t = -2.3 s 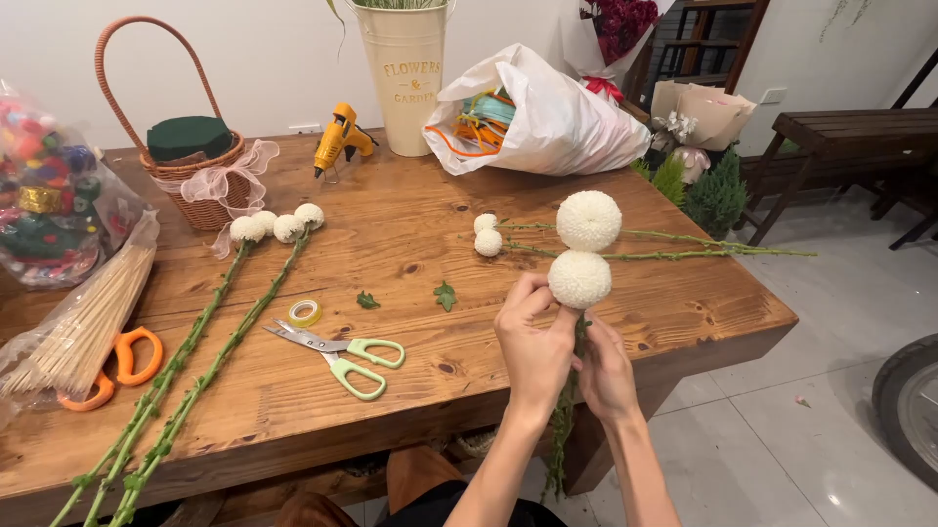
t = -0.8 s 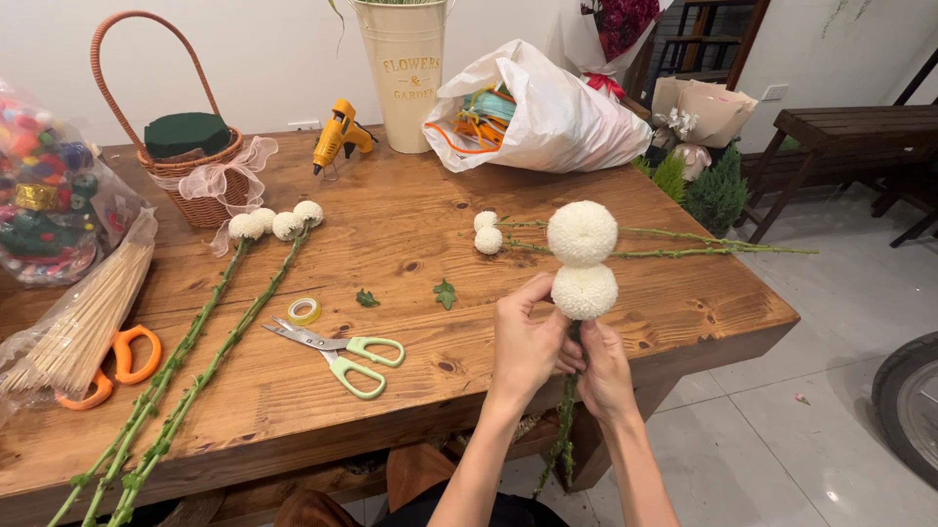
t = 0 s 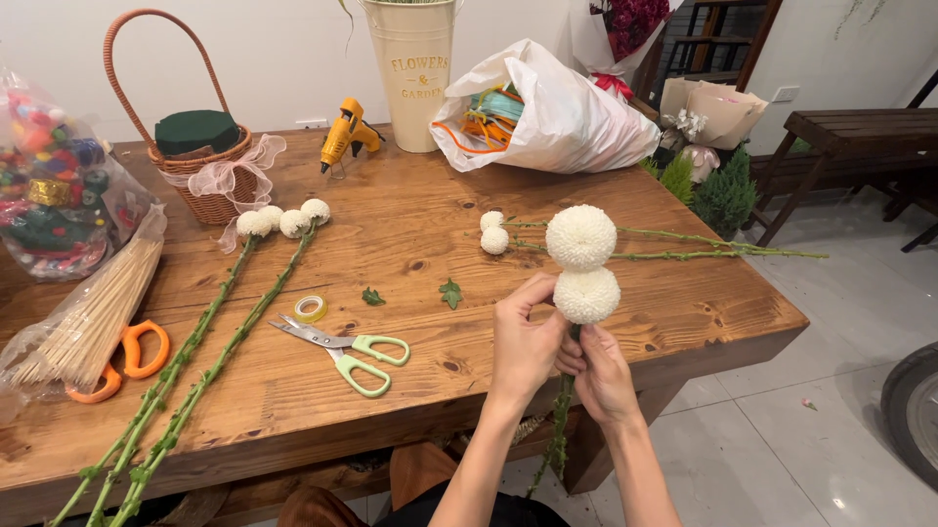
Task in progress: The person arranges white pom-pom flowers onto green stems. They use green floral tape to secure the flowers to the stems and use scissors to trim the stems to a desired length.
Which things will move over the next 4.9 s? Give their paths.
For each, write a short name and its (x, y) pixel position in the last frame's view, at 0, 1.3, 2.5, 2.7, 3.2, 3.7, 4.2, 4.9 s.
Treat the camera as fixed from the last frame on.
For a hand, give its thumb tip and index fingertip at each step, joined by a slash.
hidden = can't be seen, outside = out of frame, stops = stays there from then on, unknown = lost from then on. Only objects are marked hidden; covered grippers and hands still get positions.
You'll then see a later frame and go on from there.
pair of large white pom-pom flowers on stems: (582, 315) (571, 305) (403, 307) (404, 306) (425, 294) (546, 291) (567, 298) (589, 275)
small yellowish tape roll: (311, 307) hidden (289, 302) (274, 307) (248, 310) (445, 324) (448, 332) (458, 312)
left hand: (579, 299)/(587, 288) (301, 308)/(323, 307) (310, 325)/(305, 316) (302, 326)/(293, 316) (301, 301)/(283, 311) (477, 311)/(445, 335) (489, 310)/(490, 290) (502, 306)/(495, 307)
right hand: (584, 323)/(575, 337) (579, 316)/(555, 318) (420, 315)/(402, 333) (420, 314)/(401, 332) (436, 303)/(414, 322) (555, 288)/(521, 299) (575, 302)/(542, 312) (600, 284)/(570, 285)

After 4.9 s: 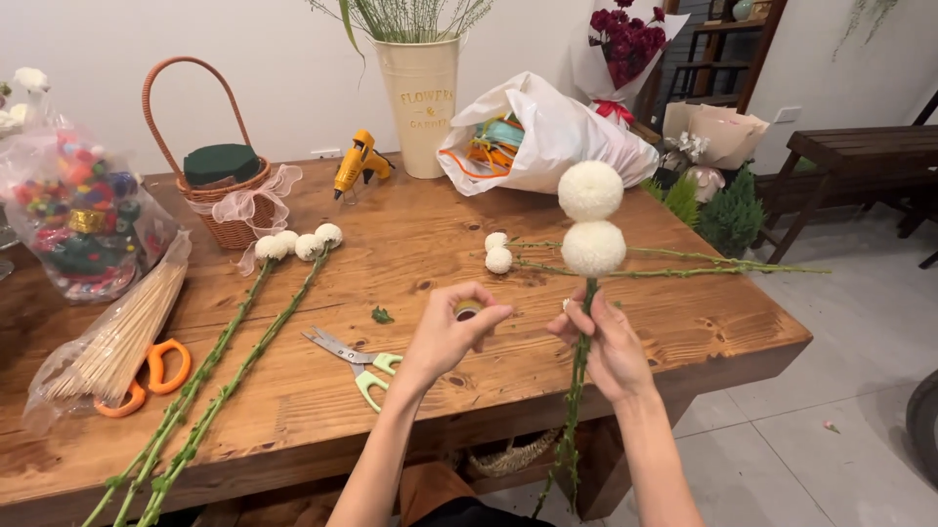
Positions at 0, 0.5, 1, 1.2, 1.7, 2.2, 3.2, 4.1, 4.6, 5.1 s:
pair of large white pom-pom flowers on stems: (591, 285) (584, 266) (577, 269) (576, 272) (589, 299) (586, 307) (572, 282) (618, 269) (639, 255) (609, 262)
small yellowish tape roll: (467, 313) (553, 284) (547, 282) (552, 284) (553, 275) (541, 270) (606, 270) (655, 287) (615, 330) hidden
left hand: (508, 313)/(502, 314) (589, 284)/(586, 281) (594, 273)/(564, 274) (599, 276)/(562, 279) (595, 306)/(599, 288) (578, 299)/(588, 283) (544, 308)/(533, 307) (653, 300)/(650, 288) (657, 323)/(623, 335) (555, 244)/(560, 234)
right hand: (601, 294)/(573, 295) (597, 280)/(568, 274) (592, 286)/(573, 312) (593, 287)/(578, 313) (591, 297)/(574, 316) (586, 304)/(574, 323) (578, 288)/(553, 265) (628, 272)/(607, 258) (645, 261)/(619, 256) (625, 265)/(593, 258)

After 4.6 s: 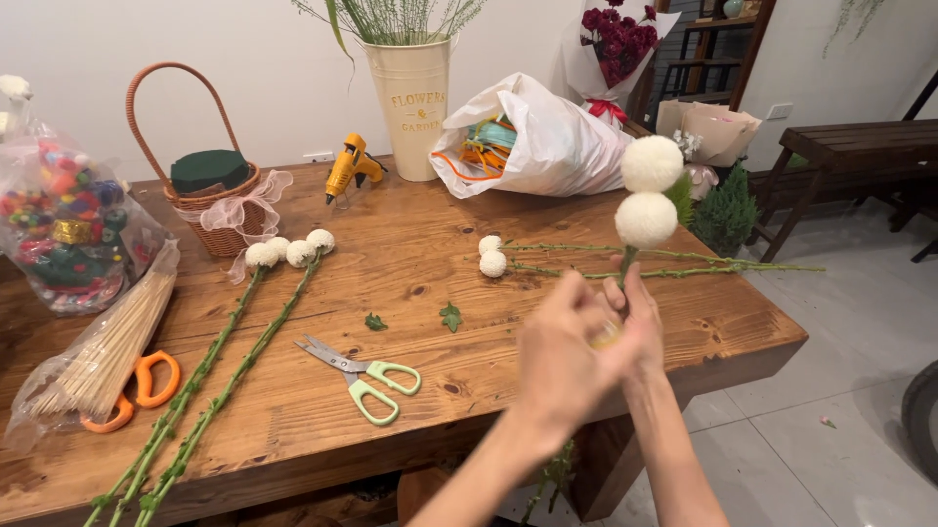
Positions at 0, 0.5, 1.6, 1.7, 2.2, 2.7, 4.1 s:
pair of large white pom-pom flowers on stems: (629, 259) (598, 267) (587, 259) (588, 260) (575, 288) (583, 290) (562, 302)
small yellowish tape roll: (604, 337) hidden hidden (619, 295) hidden hidden (521, 300)
left hand: (645, 330)/(612, 342) (544, 250)/(549, 239) (574, 251)/(578, 241) (555, 276)/(553, 267) (624, 303)/(615, 298) (691, 349)/(687, 326) (569, 307)/(570, 296)
right hand: (635, 265)/(608, 260) (614, 269)/(582, 262) (594, 270)/(583, 254) (597, 269)/(588, 246) (587, 285)/(585, 263) (593, 293)/(583, 269) (561, 319)/(564, 308)

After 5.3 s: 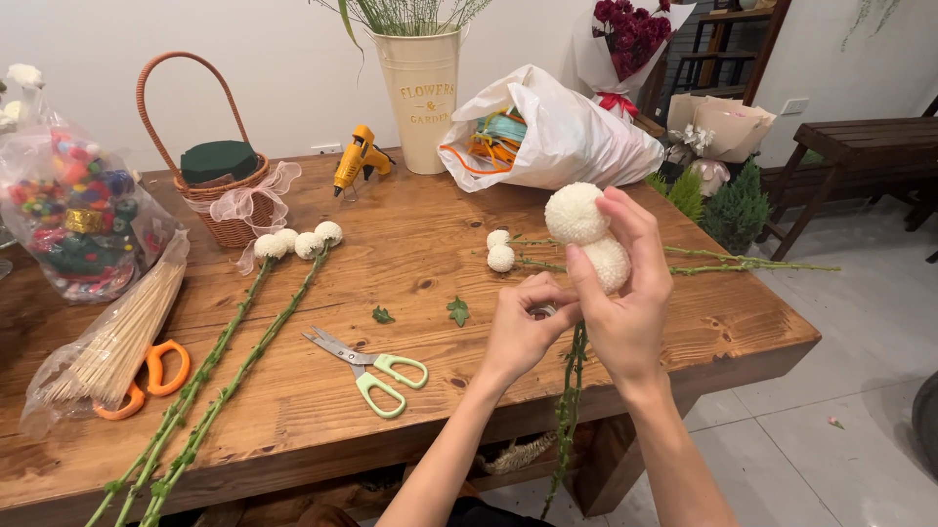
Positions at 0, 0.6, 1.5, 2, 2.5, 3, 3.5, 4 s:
pair of large white pom-pom flowers on stems: (582, 300) (573, 290) (581, 267) (605, 262) (604, 274) (611, 282) (576, 279) (586, 271)
small yellowish tape roll: (542, 309) (530, 293) (536, 296) (556, 303) (558, 297) (550, 303) (542, 308) (553, 313)
left hand: (589, 308)/(586, 302) (579, 288)/(577, 281) (577, 281)/(584, 275) (595, 285)/(599, 272) (602, 289)/(607, 283) (602, 296)/(604, 291) (577, 304)/(576, 303) (578, 311)/(587, 294)
right hand: (574, 247)/(604, 197) (634, 286)/(629, 228) (583, 317)/(559, 332) (608, 307)/(578, 320) (608, 318)/(579, 340) (604, 307)/(581, 324) (583, 317)/(554, 336) (589, 323)/(563, 319)

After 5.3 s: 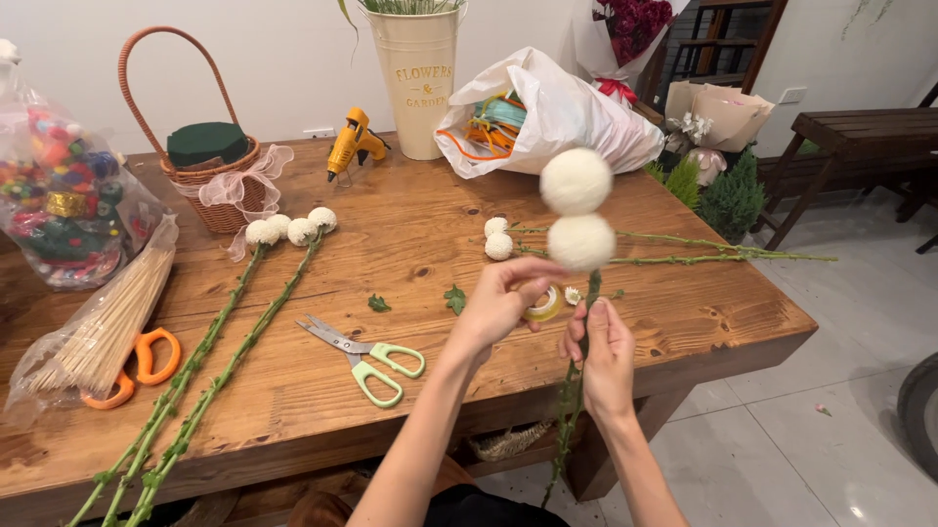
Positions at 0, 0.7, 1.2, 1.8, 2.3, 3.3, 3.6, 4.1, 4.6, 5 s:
pair of large white pom-pom flowers on stems: (594, 281) (581, 292) (589, 283) (589, 261) (601, 275) (586, 277) (590, 282) (580, 259) (590, 283) (595, 276)
small yellowish tape roll: (544, 302) (532, 283) (540, 292) (537, 275) (558, 288) (539, 258) (557, 278) (538, 274) (558, 289) (562, 284)
left hand: (548, 278)/(565, 265) (567, 307)/(579, 289) (577, 326)/(583, 315) (565, 295)/(572, 270) (587, 305)/(604, 287) (575, 280)/(537, 271) (576, 312)/(588, 297) (580, 285)/(571, 272) (594, 302)/(594, 287) (593, 284)/(590, 279)
right hand: (602, 303)/(576, 318) (590, 298)/(572, 333) (588, 312)/(593, 346) (588, 293)/(571, 309) (599, 319)/(597, 340) (587, 295)/(573, 316) (586, 321)/(591, 345) (584, 290)/(565, 300) (601, 304)/(572, 298) (588, 289)/(566, 283)

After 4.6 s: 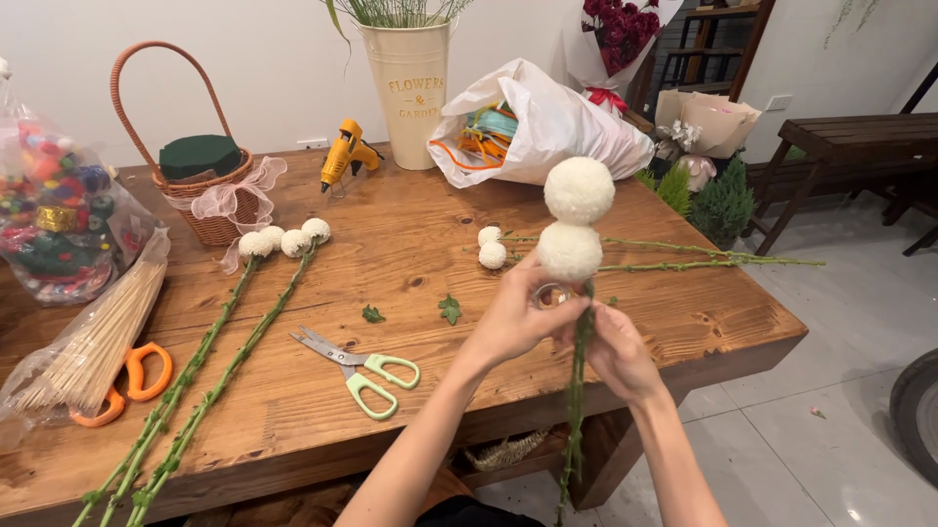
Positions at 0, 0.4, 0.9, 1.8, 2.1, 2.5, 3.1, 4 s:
pair of large white pom-pom flowers on stems: (585, 291) (589, 284) (562, 278) (498, 143) (332, 154) (275, 138) (310, 314) (350, 300)
small yellowish tape roll: (553, 297) (558, 293) (531, 289) (528, 169) (337, 14) (280, 184) (349, 350) (355, 336)
light green-handled scissors: (359, 366) (359, 366) (359, 366) (359, 366) (359, 366) (359, 366) (359, 366) (389, 366)
left hand: (589, 310)/(589, 295) (588, 293)/(585, 287) (563, 294)/(562, 280) (520, 179)/(506, 176) outside/(298, 15) (251, 183)/(260, 184) (299, 334)/(306, 340) (341, 308)/(339, 322)
right hand: (596, 312)/(567, 306) (582, 297)/(561, 291) (566, 298)/(552, 315) (508, 185)/(492, 171) (312, 84)/(313, 19) (288, 195)/(280, 165) (356, 362)/(359, 355) (404, 411)/(400, 365)

